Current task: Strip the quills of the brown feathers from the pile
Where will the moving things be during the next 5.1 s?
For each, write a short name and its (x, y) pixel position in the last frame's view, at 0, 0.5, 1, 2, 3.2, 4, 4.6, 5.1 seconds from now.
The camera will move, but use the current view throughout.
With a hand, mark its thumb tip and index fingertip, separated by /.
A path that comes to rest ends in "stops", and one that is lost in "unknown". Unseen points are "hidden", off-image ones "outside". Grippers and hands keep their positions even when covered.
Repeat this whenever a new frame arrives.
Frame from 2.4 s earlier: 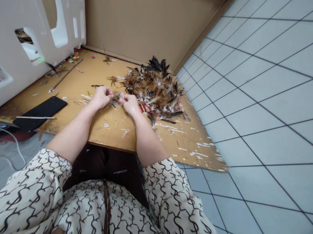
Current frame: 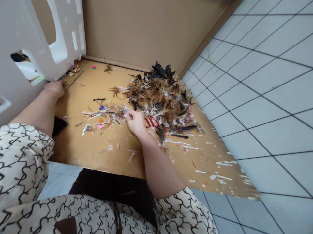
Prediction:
fluffy brown feather: hidden (79, 80) (84, 89) (94, 107) (95, 112) (109, 114) (114, 112) (114, 113)
right hand: (124, 115)/(124, 120) (124, 115)/(125, 120) (125, 112)/(125, 116) (125, 111)/(126, 114) (123, 111)/(123, 116) (120, 110)/(120, 115) (117, 114)/(118, 118) (117, 115)/(118, 120)

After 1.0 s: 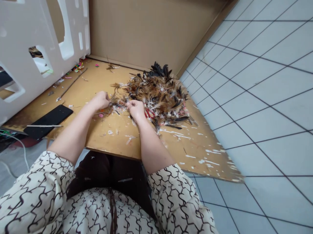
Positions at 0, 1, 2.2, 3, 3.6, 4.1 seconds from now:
fluffy brown feather: (89, 82) (98, 98) (99, 102) (112, 103) (115, 102) (115, 103)
right hand: (126, 103)/(125, 106) (126, 102)/(126, 105) (124, 102)/(124, 106) (121, 101)/(121, 104) (118, 104)/(119, 107) (118, 105)/(119, 110)

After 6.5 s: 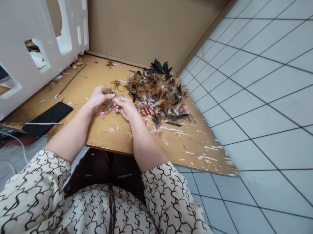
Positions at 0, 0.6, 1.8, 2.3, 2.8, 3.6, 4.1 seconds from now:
fluffy brown feather: (108, 92) (108, 93) (112, 92) (116, 89) (113, 89) (116, 91) (115, 88)
right hand: (111, 99)/(113, 101) (111, 99)/(113, 102) (113, 98)/(115, 102) (112, 96)/(115, 100) (111, 98)/(114, 102) (159, 131)/(154, 132) (119, 99)/(123, 98)

